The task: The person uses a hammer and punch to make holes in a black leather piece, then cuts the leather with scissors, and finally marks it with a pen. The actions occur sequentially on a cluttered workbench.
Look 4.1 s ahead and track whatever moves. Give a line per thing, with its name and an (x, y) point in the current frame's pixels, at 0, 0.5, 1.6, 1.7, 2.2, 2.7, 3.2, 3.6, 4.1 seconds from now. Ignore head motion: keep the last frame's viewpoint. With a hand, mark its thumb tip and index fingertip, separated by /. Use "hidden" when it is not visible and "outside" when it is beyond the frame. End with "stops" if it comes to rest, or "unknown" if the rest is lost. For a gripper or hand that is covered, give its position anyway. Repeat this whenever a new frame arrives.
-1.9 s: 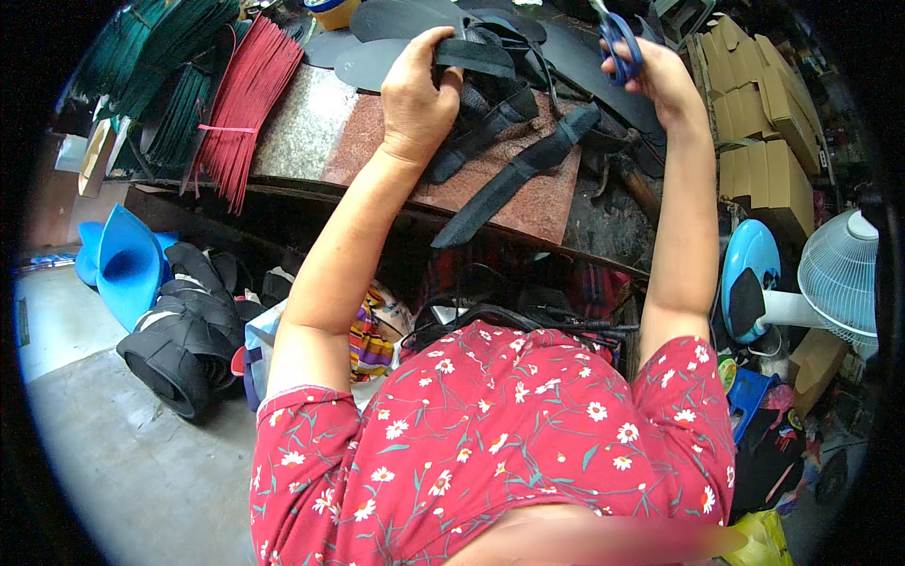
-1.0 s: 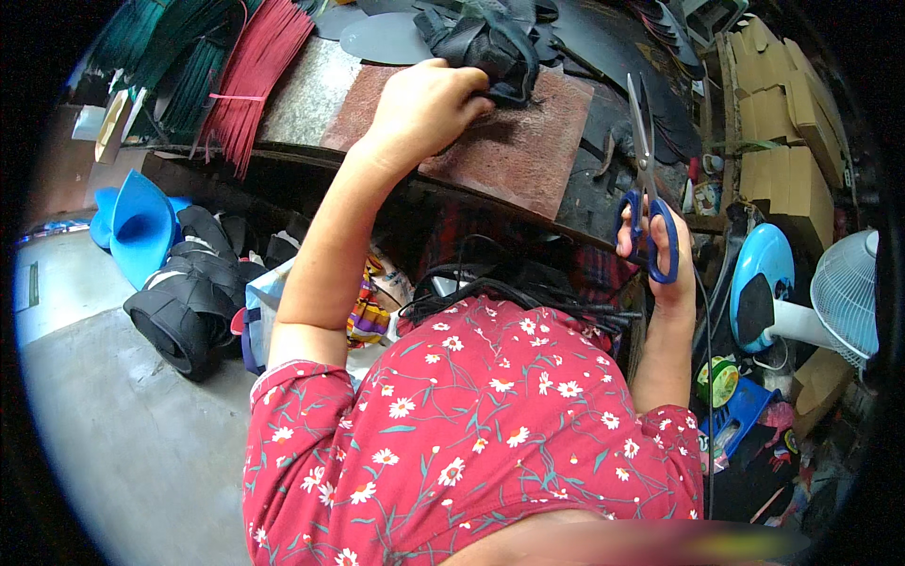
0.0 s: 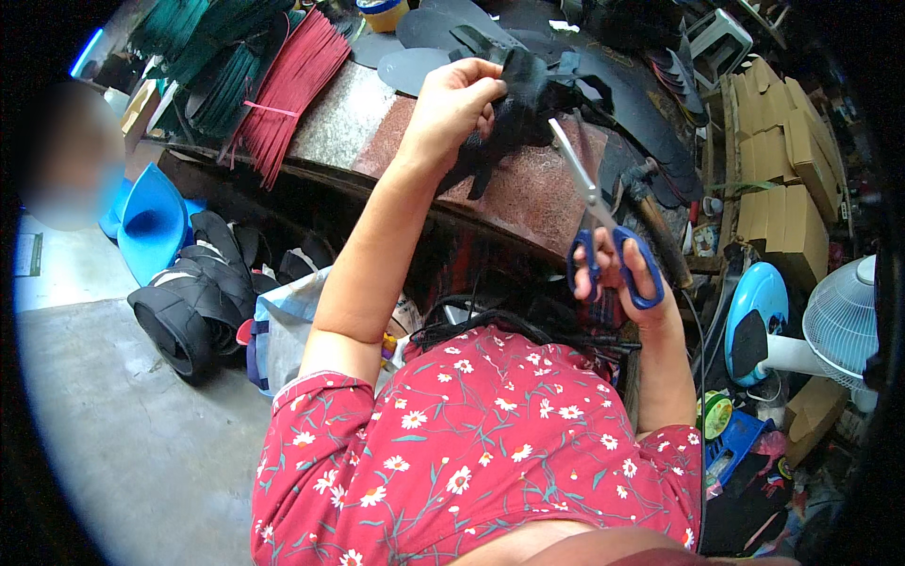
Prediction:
blue-handled scissors: (597, 209) (571, 154) (639, 179) (640, 184) (649, 194) (634, 170) (621, 148) (610, 160) (595, 149)
black leather strap: (518, 82) (499, 90) (437, 88) (395, 54) (403, 78) (412, 102) stops
black leather strap: hidden hidden (581, 106) (581, 106) (581, 106) (600, 103) (575, 122) (556, 98) (562, 119)
left hand: (504, 88)/(510, 79) (499, 113)/(493, 105) (415, 52)/(449, 44) (383, 43)/(407, 37) (438, 49)/(419, 36) (592, 89)/(591, 79) (570, 112)/(575, 95) (541, 75)/(538, 63) (544, 106)/(537, 99)
right hand: (632, 239)/(580, 250) (616, 171)/(556, 211) (666, 199)/(624, 217) (666, 205)/(624, 222) (670, 215)/(634, 231) (667, 190)/(605, 213) (659, 167)/(593, 191) (659, 181)/(583, 208) (629, 169)/(579, 191)

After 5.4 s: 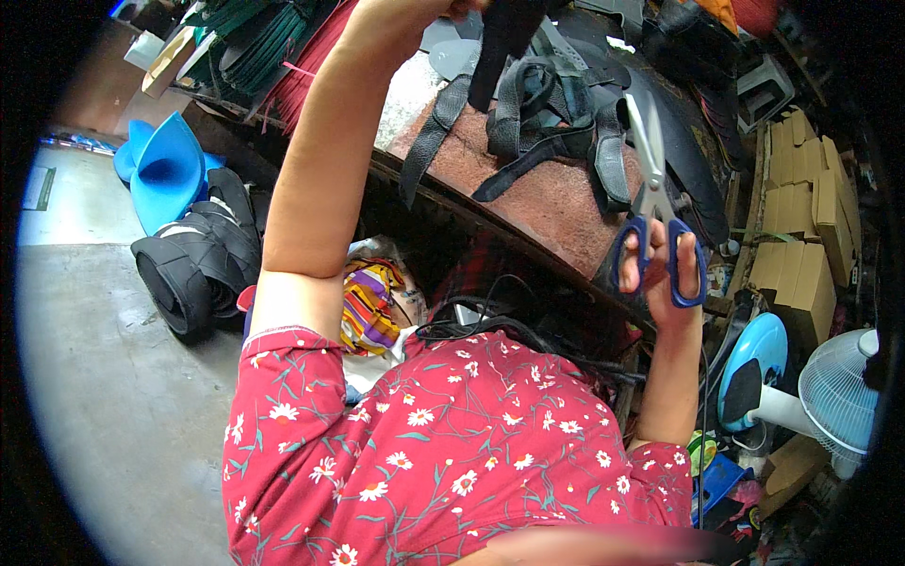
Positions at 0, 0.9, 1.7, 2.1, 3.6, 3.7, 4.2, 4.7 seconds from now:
blue-handled scissors: (655, 198) (580, 186) (596, 194) (610, 163) (705, 259) (696, 252) (610, 196) (583, 193)
black leather strap: (506, 35) (494, 171) (446, 95) (466, 86) (568, 42) (536, 37) stops
left hand: outside (494, 166)/(495, 132) (486, 51)/(499, 31) (463, 41)/(480, 24) (540, 32)/(550, 27) (522, 38)/(529, 23) (506, 81)/(491, 83) (490, 105)/(486, 96)
right hand: (695, 233)/(632, 239) (626, 197)/(573, 243) (656, 208)/(580, 251) (646, 181)/(597, 211) (714, 301)/(671, 285) (708, 289)/(665, 279) (659, 225)/(595, 254) (621, 203)/(575, 241)

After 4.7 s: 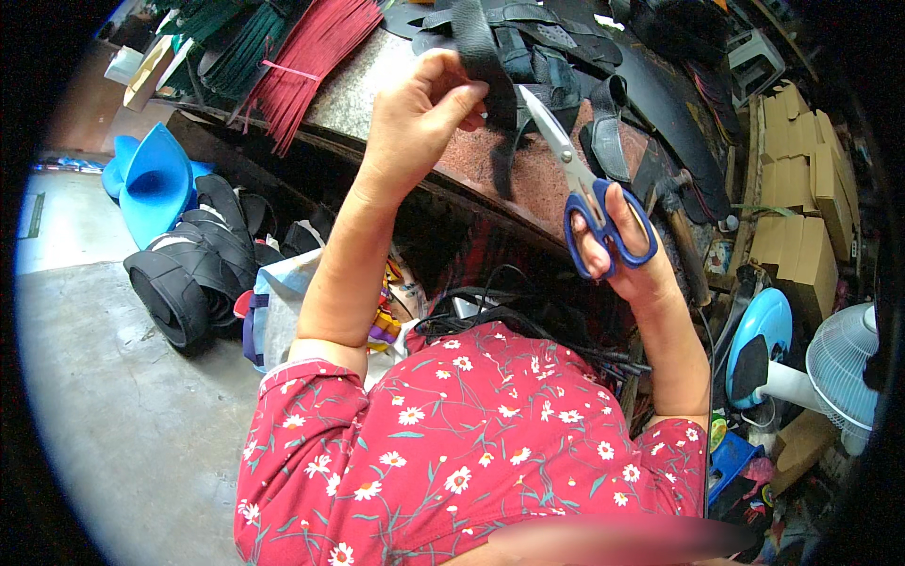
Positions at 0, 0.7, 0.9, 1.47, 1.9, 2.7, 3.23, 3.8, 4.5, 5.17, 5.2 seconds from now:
blue-handled scissors: (578, 174) (638, 181) (656, 180) (586, 173) (643, 167) (591, 177) (602, 166) (646, 177) (660, 195) (689, 211) (689, 213)
black leather strap: (486, 71) (550, 93) (565, 54) (490, 95) outside (556, 133) (547, 124) (488, 14) (535, 59) (494, 23) (494, 25)
left hand: (476, 88)/(472, 79) (563, 77)/(555, 62) (570, 38)/(560, 33) (481, 83)/(466, 75) (492, 4)/outside (543, 114)/(540, 101) (548, 103)/(531, 72) outside (535, 66)/(543, 54) (493, 2)/outside (486, 17)/(500, 2)
right hand: (619, 183)/(574, 224) (683, 211)/(619, 232) (697, 218)/(629, 228) (639, 193)/(572, 236) (704, 211)/(613, 229) (637, 221)/(575, 232) (658, 203)/(580, 229) (686, 208)/(627, 226) (703, 235)/(640, 243) (719, 252)/(659, 250) (719, 253)/(660, 252)

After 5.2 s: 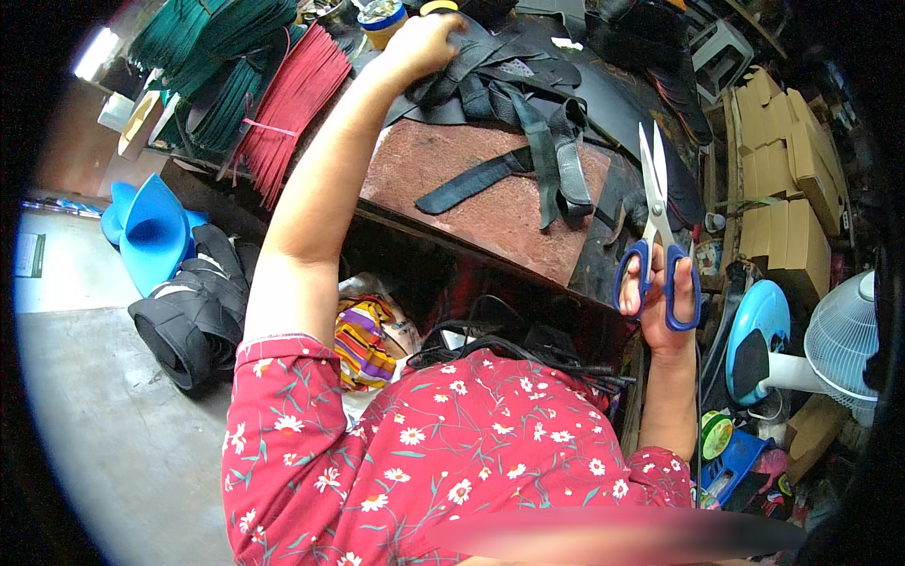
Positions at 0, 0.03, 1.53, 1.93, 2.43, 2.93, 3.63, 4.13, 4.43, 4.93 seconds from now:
blue-handled scissors: (658, 221) (658, 223) (611, 210) (572, 203) (552, 196) (569, 150) (583, 192) (558, 195) (606, 199) (649, 222)
black leather strap: (452, 64) (455, 65) (419, 103) (419, 103) (419, 103) (419, 103) hidden hidden hidden hidden
black leather strap: (537, 144) (537, 144) (502, 113) (500, 132) (496, 163) (509, 140) (483, 119) (474, 121) (403, 69) (460, 79)
left hand: (452, 41)/(466, 25) (448, 56)/(461, 39) (485, 144)/(469, 131) (502, 152)/(498, 147) (487, 147)/(490, 140) (508, 117)/(503, 106) (477, 88)/(467, 63) (468, 90)/(453, 61) (398, 45)/(398, 22) (484, 71)/(472, 50)
right hand: (692, 256)/(633, 264) (692, 257)/(634, 265) (649, 246)/(596, 261) (619, 221)/(567, 262) (609, 195)/(541, 253) (623, 163)/(556, 205) (647, 207)/(571, 253) (605, 200)/(561, 251) (652, 221)/(598, 251) (681, 248)/(631, 263)

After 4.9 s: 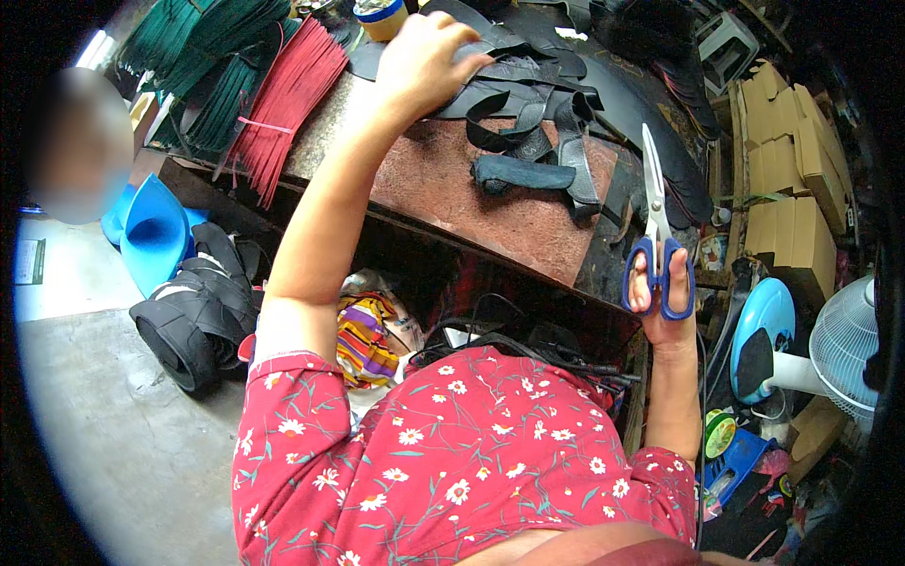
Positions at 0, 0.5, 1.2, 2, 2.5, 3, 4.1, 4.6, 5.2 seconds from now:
blue-handled scissors: (656, 221) (668, 209) (573, 211) (713, 202) (688, 188) (665, 158) (653, 143) stops
black leather strap: (575, 156) (575, 156) (575, 156) (575, 156) (575, 156) (575, 156) (534, 163) stops
black leather strap: (523, 173) (523, 173) (485, 62) (511, 62) (526, 97) (496, 199) stops
stack of black sole cutouts: hidden hidden hidden (521, 105) (521, 105) (521, 105) (521, 105) (570, 85) (554, 60)
left hand: (485, 63)/(471, 41) (487, 91)/(489, 82) (452, 46)/(454, 42) (490, 82)/(487, 74) outside (566, 104)/(551, 83) (562, 120)/(554, 88) (564, 96)/(547, 64) (545, 71)/(544, 44)
right hand: (689, 249)/(637, 262) (683, 243)/(632, 252) (636, 219)/(562, 265) (729, 244)/(661, 239) (700, 226)/(649, 228) (653, 172)/(673, 184) (613, 136)/(623, 135) (576, 78)/(580, 90) (570, 48)/(558, 43)

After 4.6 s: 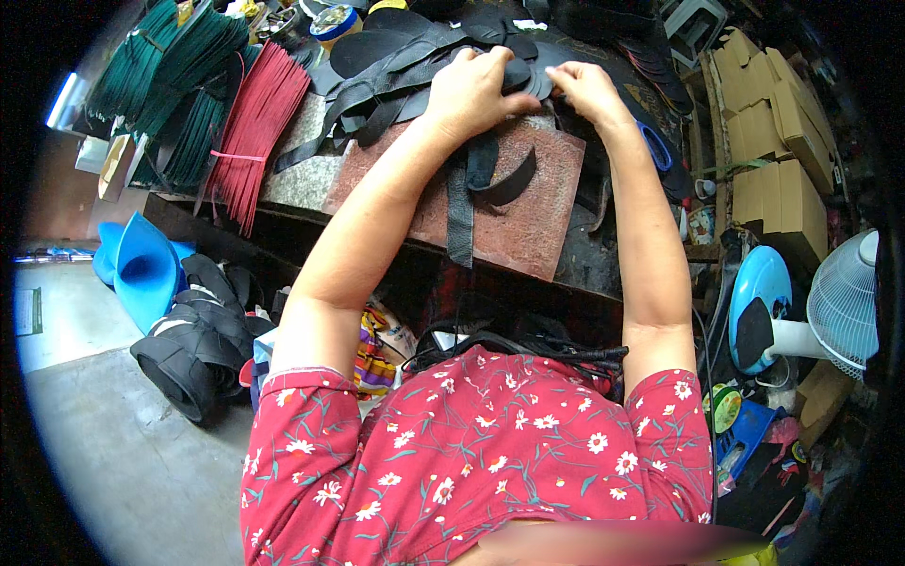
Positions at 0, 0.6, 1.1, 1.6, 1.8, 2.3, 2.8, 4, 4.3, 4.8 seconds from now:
pen with blue cap: hidden hidden hidden hidden (585, 109) (538, 138) (525, 157) stops
black leather strap: (488, 163) (488, 163) (488, 163) (488, 163) (488, 163) (485, 156) (574, 177) (558, 199) stops
stack of black sole cutouts: (526, 78) (508, 55) (468, 18) (499, 47) (494, 69) (516, 103) stops
left hand: (525, 89)/(505, 59) (504, 67)/(499, 40) (455, 30)/(441, 19) (510, 62)/(486, 34) (475, 34)/(468, 23) (476, 100)/(485, 86) (528, 174)/(525, 167) (533, 186)/(533, 182) stops
right hand: (537, 69)/(543, 80) (527, 40)/(515, 36) (504, 55)/(495, 45) (544, 69)/(550, 63) (609, 118)/(614, 114) (567, 151)/(562, 132) (556, 162)/(558, 159) (560, 194)/(554, 182) stops

